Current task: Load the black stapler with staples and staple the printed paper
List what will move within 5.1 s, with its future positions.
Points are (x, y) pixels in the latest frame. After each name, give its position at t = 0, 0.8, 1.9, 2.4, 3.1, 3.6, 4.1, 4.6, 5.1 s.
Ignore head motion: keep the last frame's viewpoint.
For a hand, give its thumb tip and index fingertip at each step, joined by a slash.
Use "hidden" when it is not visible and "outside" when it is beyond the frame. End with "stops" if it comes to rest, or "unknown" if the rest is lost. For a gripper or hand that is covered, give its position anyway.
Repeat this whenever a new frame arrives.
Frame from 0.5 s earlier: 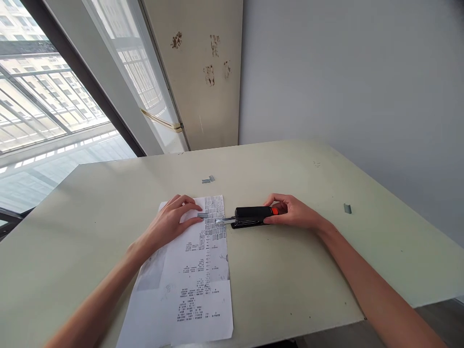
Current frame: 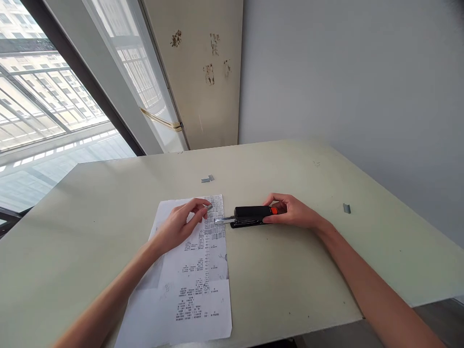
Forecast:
printed white paper: (186, 267) (186, 267) (186, 267) (186, 267) (186, 267) (186, 267) (186, 265) (188, 266) (210, 263)
silver staple strip: (209, 207) (217, 216) (221, 220) hidden hidden hidden hidden hidden hidden
left hand: (205, 211)/(210, 208) (216, 220)/(218, 216) (220, 222)/(222, 219) (219, 232)/(223, 224) (238, 238)/(234, 229) (245, 226)/(235, 221) (206, 196)/(200, 196) (206, 196)/(200, 201) (213, 195)/(210, 202)

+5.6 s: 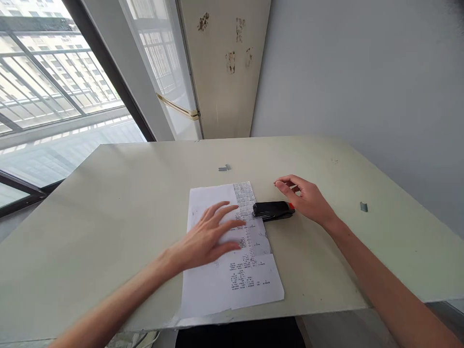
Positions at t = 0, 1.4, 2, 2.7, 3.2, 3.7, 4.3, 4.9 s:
black stapler with orange button: (273, 210) (260, 215) (259, 217) (281, 206) (264, 214) (269, 206) (266, 197) (266, 198)
printed white paper: (227, 244) hidden (234, 245) (233, 245) (213, 241) (207, 238) (198, 231) (197, 231)
right hand: (277, 183)/(275, 188) (244, 194)/(244, 193) (246, 195)/(244, 192) (245, 197)/(240, 187) (268, 198)/(258, 199) (273, 203)/(271, 200) (283, 186)/(272, 189) (285, 183)/(273, 188)

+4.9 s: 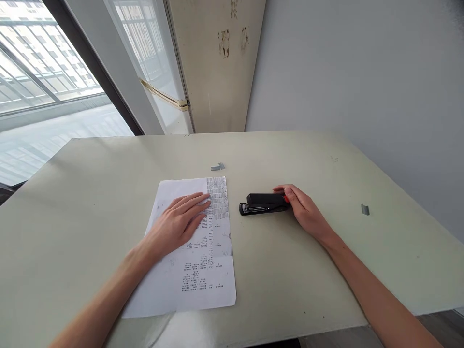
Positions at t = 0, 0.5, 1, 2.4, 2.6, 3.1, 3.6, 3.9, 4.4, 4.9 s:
black stapler with orange button: (265, 203) (268, 204) (285, 186) (273, 193) (271, 192) (271, 192) (271, 192) (271, 192) (265, 195) (272, 195)
silver staple strip: hidden hidden hidden (353, 155) (353, 155) (344, 155) (354, 190) stops
left hand: (205, 217)/(214, 204) (203, 216)/(214, 204) (203, 218)/(212, 203) (205, 218)/(213, 202) (205, 218)/(214, 202) (204, 218)/(213, 202) (205, 218)/(214, 201) (205, 218)/(214, 203) (211, 214)/(215, 197) (228, 208)/(237, 193)
right hand: (286, 187)/(273, 191) (270, 210)/(271, 200) (294, 188)/(282, 193) (277, 198)/(275, 191) (294, 187)/(288, 180) (341, 164)/(341, 151) (360, 192)/(353, 170) (293, 210)/(287, 181) (269, 188)/(261, 193) (296, 164)/(274, 175)

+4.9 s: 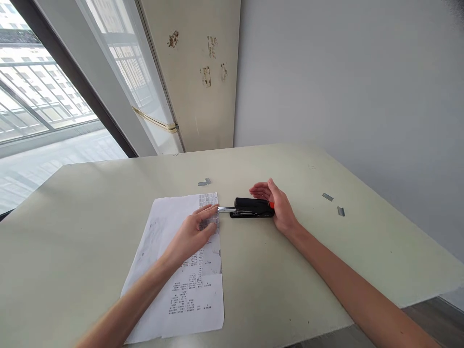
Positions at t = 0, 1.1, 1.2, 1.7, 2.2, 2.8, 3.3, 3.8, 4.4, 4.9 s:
black stapler with orange button: (252, 207) (248, 211) (250, 212) (252, 211) (252, 210) (255, 216) (258, 215) stops
printed white paper: (181, 261) (187, 251) stops
left hand: (213, 223)/(222, 207) (213, 217)/(212, 216) (214, 217)/(214, 216) (223, 215)/(221, 214) (223, 213)/(221, 213) (232, 226)/(229, 224) (245, 227)/(238, 216) (246, 223)/(238, 214) (246, 227)/(237, 214) (241, 225)/(232, 222)
right hand: (270, 177)/(254, 188) (243, 215)/(242, 206) (245, 216)/(243, 206) (246, 216)/(247, 205) (246, 213)/(248, 204) (268, 185)/(246, 198) (278, 177)/(247, 196) (276, 178)/(247, 196) (275, 178)/(249, 197) (278, 178)/(254, 197)

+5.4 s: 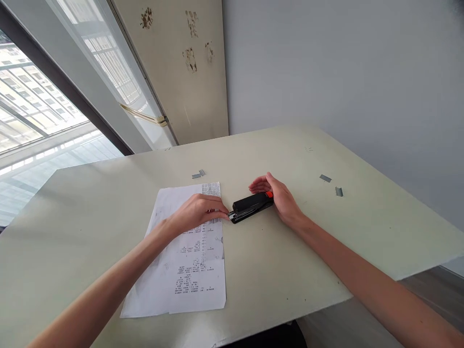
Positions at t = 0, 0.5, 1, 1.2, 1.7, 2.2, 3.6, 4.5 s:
black stapler with orange button: (252, 205) (253, 206) (251, 206) (251, 205) (250, 208) (250, 210) (240, 200) (176, 191)
left hand: (229, 217)/(228, 219) (239, 214)/(234, 215) (238, 213)/(231, 215) (206, 230)/(212, 219) (160, 243)/(163, 242) (143, 279)/(142, 290) (153, 246)/(156, 246) (153, 285)/(154, 284)
right hand: (269, 168)/(253, 186) (269, 169)/(251, 185) (267, 172)/(252, 188) (265, 174)/(254, 187) (257, 181)/(252, 192) (256, 184)/(252, 195) (239, 205)/(245, 196) (194, 223)/(188, 211)

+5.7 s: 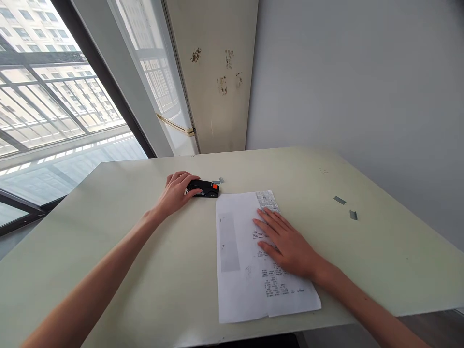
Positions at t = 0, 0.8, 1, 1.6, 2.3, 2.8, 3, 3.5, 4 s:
black stapler with orange button: (202, 189) (230, 201) (246, 203) (257, 212) (256, 211) (257, 212) (256, 212) (259, 212) (260, 212)
printed white paper: (260, 253) (198, 277) (198, 277) (192, 258) (194, 255) stops
left hand: (201, 189)/(201, 180) (232, 203)/(229, 195) (238, 212)/(233, 190) (215, 229)/(218, 201) (223, 208)/(225, 202) (226, 207)/(227, 202) (240, 219)/(239, 210) (226, 219)/(226, 215) (219, 182)/(215, 179)
right hand: (259, 243)/(252, 221) (238, 208)/(234, 193) (250, 208)/(249, 199) (260, 215)/(258, 209) (273, 198)/(263, 202) (274, 198)/(263, 201) (260, 212)/(259, 207) stops

